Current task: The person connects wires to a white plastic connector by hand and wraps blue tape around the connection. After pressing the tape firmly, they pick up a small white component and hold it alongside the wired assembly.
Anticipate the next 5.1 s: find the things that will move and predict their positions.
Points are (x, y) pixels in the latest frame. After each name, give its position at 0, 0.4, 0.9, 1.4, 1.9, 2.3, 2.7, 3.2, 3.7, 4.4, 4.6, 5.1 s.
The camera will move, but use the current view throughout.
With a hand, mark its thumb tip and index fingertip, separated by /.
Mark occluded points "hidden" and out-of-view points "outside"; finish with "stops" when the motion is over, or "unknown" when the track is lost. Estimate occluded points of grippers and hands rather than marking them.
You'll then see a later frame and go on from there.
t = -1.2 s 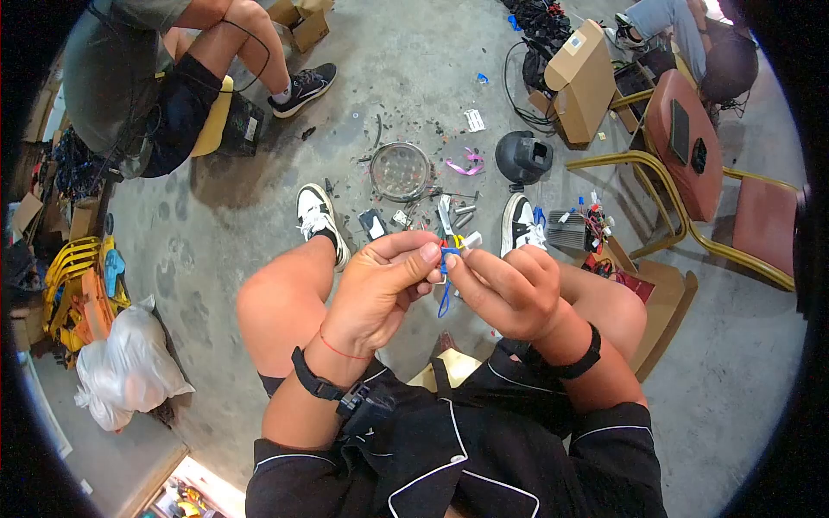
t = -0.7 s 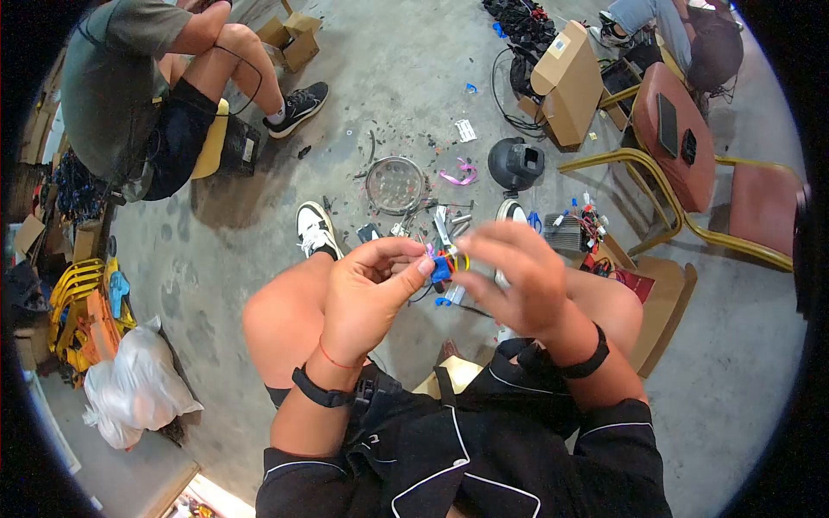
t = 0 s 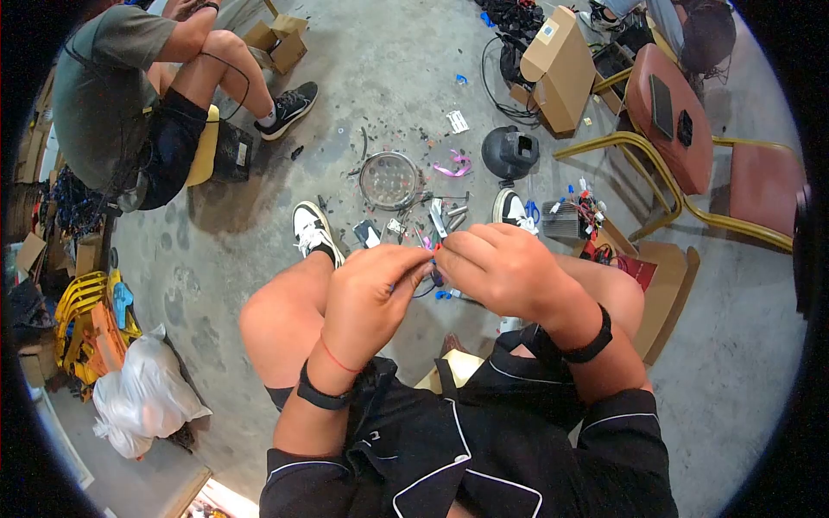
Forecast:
blue wire with white connector: (431, 268) (429, 260) (439, 262) (435, 270) (425, 274) (425, 288) (429, 280) (422, 303) (427, 277) (424, 281) (422, 289) (427, 274)
piece of blue tape: (466, 251) (488, 245) (486, 252) hidden hidden hidden (484, 273) (480, 271) (476, 270) hidden hidden hidden
left hand: (426, 270)/(424, 254) (422, 274)/(428, 258) (422, 293)/(439, 267) (426, 284)/(426, 272) (420, 280)/(417, 271) (425, 283)/(426, 268) (424, 285)/(423, 272) (421, 288)/(429, 285) (422, 277)/(421, 271) (420, 278)/(417, 280) (421, 274)/(422, 277) (421, 277)/(415, 273)
right hand: (459, 278)/(448, 256) (448, 263)/(450, 247) (448, 265)/(446, 266) (450, 278)/(447, 265) (446, 290)/(439, 274) (444, 286)/(442, 271) (442, 287)/(440, 272) (445, 298)/(439, 288) (440, 282)/(439, 269) (441, 283)/(437, 268) (449, 286)/(440, 267) (442, 279)/(438, 261)

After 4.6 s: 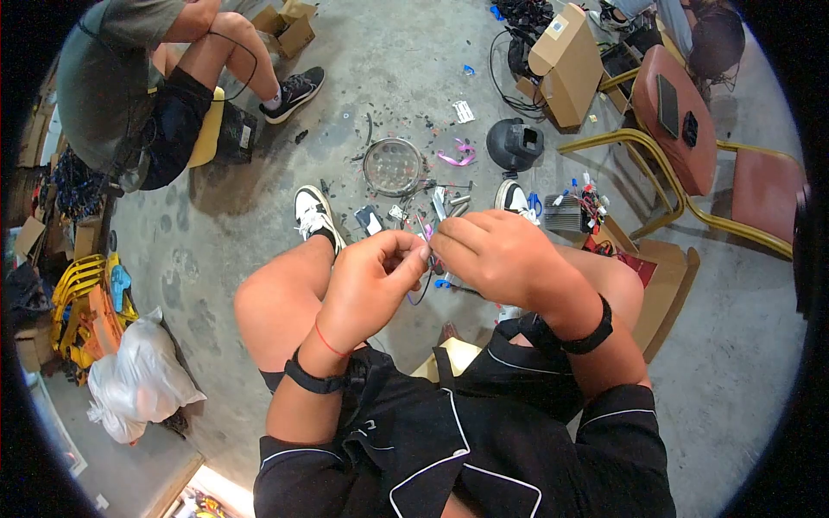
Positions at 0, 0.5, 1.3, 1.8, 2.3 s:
blue wire with white connector: (426, 268) (432, 252) (425, 235) (396, 213) (388, 209)
piece of blue tape: hidden hidden (482, 236) (452, 222) (439, 225)
left hand: (426, 253)/(426, 257) (426, 255)/(420, 251) (413, 246)/(409, 237) (382, 212)/(387, 208) (376, 210)/(380, 180)
right hand: (454, 266)/(446, 247) (448, 258)/(444, 239) (481, 217)/(454, 205) (453, 227)/(432, 198) (448, 221)/(436, 206)

